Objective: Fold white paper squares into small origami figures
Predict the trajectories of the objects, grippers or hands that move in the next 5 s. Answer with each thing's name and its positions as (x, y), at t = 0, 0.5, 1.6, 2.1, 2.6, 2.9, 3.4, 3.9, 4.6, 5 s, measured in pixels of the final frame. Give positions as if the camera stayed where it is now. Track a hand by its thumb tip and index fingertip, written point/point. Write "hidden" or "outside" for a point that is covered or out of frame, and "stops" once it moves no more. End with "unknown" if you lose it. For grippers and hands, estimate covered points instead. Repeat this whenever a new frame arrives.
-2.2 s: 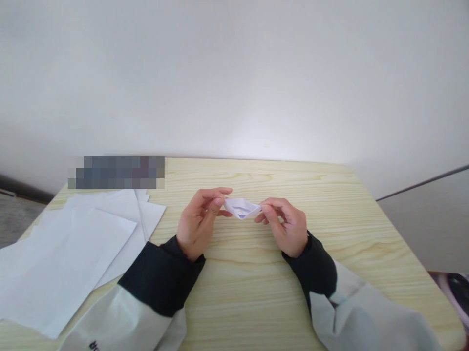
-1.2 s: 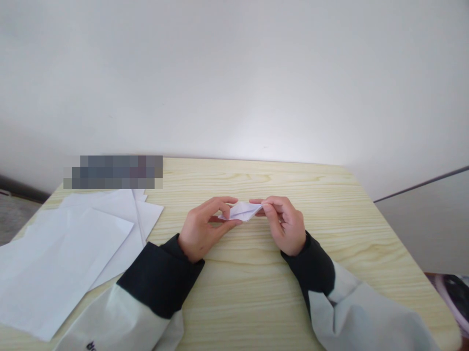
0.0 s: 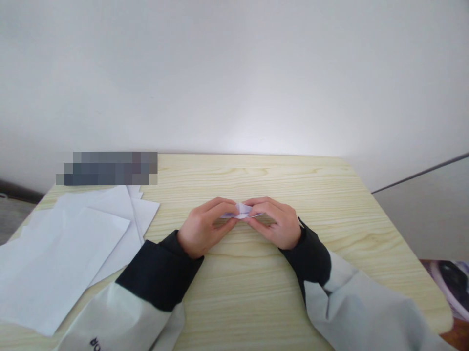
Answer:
left hand: (235, 217)/(239, 213) (237, 216)/(236, 217) (238, 213)/(236, 209) (239, 215)/(240, 215) (238, 216)/(240, 209) (236, 212)/(238, 210) (235, 220)/(241, 212) (236, 218)/(242, 216) (233, 210)/(235, 210) (232, 211)/(232, 204)
right hand: (247, 218)/(249, 219) (246, 216)/(245, 216) (246, 214)/(244, 213) (246, 215)/(244, 216) (246, 213)/(244, 210) (247, 210)/(246, 206) (250, 205)/(246, 202) (246, 221)/(239, 220) (250, 209)/(241, 209) (249, 205)/(245, 206)

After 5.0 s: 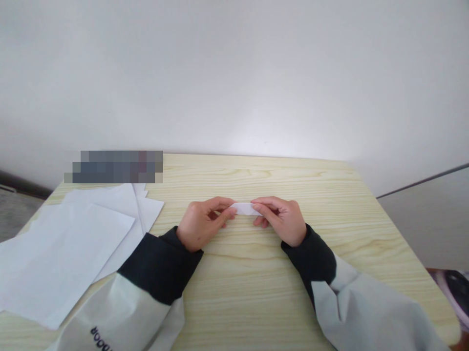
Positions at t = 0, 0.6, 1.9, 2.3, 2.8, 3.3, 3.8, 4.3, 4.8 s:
small white origami boat: (245, 208) (245, 208) (243, 211) (244, 211) (244, 214) (245, 218) stops
left hand: (237, 212)/(237, 205) (241, 214)/(242, 204) (236, 213)/(236, 212) (237, 214)/(239, 212) (236, 216)/(240, 216) (239, 220)/(242, 215) (240, 221)/(244, 215) (240, 220)/(241, 215) (240, 221)/(239, 215)
right hand: (254, 206)/(250, 207) (252, 215)/(247, 206) (251, 213)/(249, 212) (254, 211)/(249, 211) (257, 219)/(249, 219) (253, 220)/(248, 216) (250, 222)/(245, 217) (249, 220)/(243, 215) (246, 221)/(242, 215)

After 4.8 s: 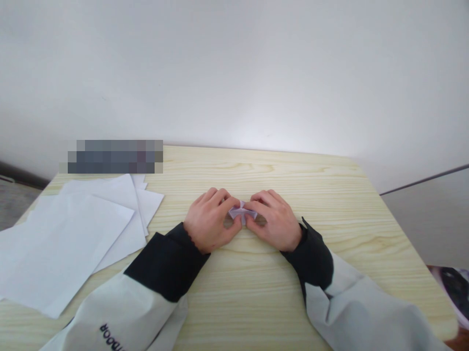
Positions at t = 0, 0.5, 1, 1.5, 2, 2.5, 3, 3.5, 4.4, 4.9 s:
left hand: (239, 215)/(239, 209) (239, 214)/(238, 213) (239, 213)/(239, 205) (232, 208)/(236, 208) (237, 211)/(240, 207) (238, 208)/(240, 204) (240, 212)/(242, 202) (240, 213)/(240, 206) (239, 213)/(240, 205) (236, 209)/(235, 196)
right hand: (246, 216)/(242, 210) (248, 215)/(244, 214) (249, 214)/(248, 204) (252, 213)/(253, 211) (249, 213)/(247, 210) (248, 213)/(245, 205) (249, 212)/(246, 206) (249, 213)/(247, 207) (253, 212)/(247, 208) (251, 213)/(249, 200)

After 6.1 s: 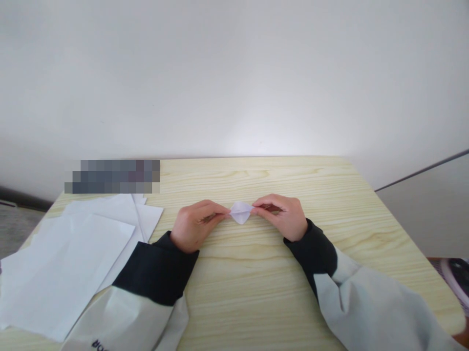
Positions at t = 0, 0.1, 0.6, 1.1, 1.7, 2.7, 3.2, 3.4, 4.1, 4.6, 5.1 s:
small white origami boat: (241, 212) (240, 211) (240, 212) (244, 202) (327, 164) (335, 168) stops
white paper sheet: (71, 271) (71, 271) (71, 271) (71, 271) (71, 271) (71, 271) (71, 271) (63, 263) (86, 222) (213, 212) (229, 215)
left hand: (228, 215)/(230, 215) (227, 212)/(227, 208) (229, 214)/(230, 212) (226, 212)/(226, 202) (231, 218)/(235, 203) (227, 216)/(231, 208) (123, 254)/(102, 240) (120, 253)/(115, 246) (106, 230)/(118, 216) (205, 196)/(201, 194) (224, 209)/(220, 202)
right hand: (252, 210)/(251, 209) (254, 207)/(251, 206) (253, 209)/(251, 207) (259, 196)/(259, 195) (341, 164)/(341, 162) (311, 182)/(313, 176) (233, 212)/(228, 210) (235, 210)/(230, 208) (235, 211)/(229, 206) (241, 207)/(245, 180) (244, 204)/(242, 204)

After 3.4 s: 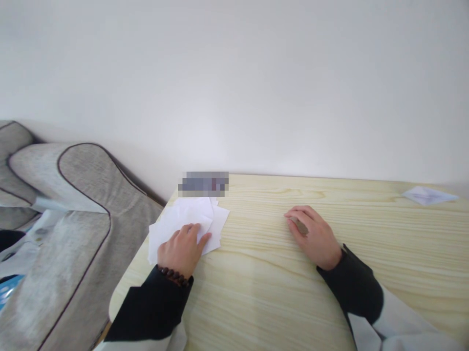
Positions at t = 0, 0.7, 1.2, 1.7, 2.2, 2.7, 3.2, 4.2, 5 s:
white paper sheet: (181, 229) (211, 204) (275, 215) (288, 221) (296, 228) (292, 223) (289, 225) stops
left hand: (207, 232)/(202, 227) (220, 210)/(222, 204) (269, 202)/(263, 200) (283, 216)/(278, 210) (275, 204)/(282, 212) (285, 224)/(279, 208) (281, 213)/(279, 209) (283, 215)/(279, 209) (284, 220)/(278, 208)
right hand: (291, 220)/(286, 217) (292, 220)/(286, 215) (299, 217)/(303, 194) (303, 215)/(299, 215) (309, 215)/(298, 212) (312, 211)/(299, 201) (300, 219)/(296, 212) stops

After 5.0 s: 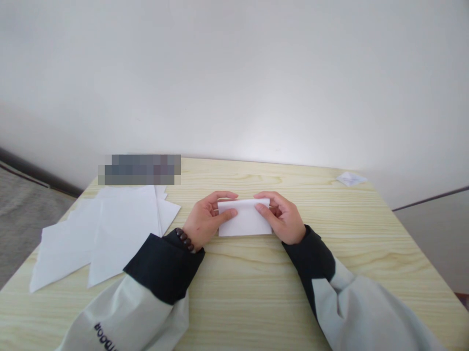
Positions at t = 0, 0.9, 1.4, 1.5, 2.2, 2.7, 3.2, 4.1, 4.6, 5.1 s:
white paper sheet: (245, 217) (243, 219) (243, 221) (243, 221) (247, 230) (248, 235) (249, 231) (257, 236) (255, 237) (244, 237)
left hand: (240, 212)/(235, 199) (241, 205)/(237, 203) (241, 206)/(238, 207) (242, 208)/(239, 209) (243, 214)/(241, 216) (246, 214)/(242, 216) (245, 211)/(241, 214) (240, 217)/(241, 219) stops
right hand: (258, 208)/(254, 200) (256, 209)/(252, 202) (253, 211)/(251, 204) (252, 211)/(249, 207) (249, 215)/(248, 216) (258, 215)/(261, 221) (260, 214)/(267, 223) (260, 219)/(261, 223) (259, 219)/(261, 223) (264, 221)/(269, 227)

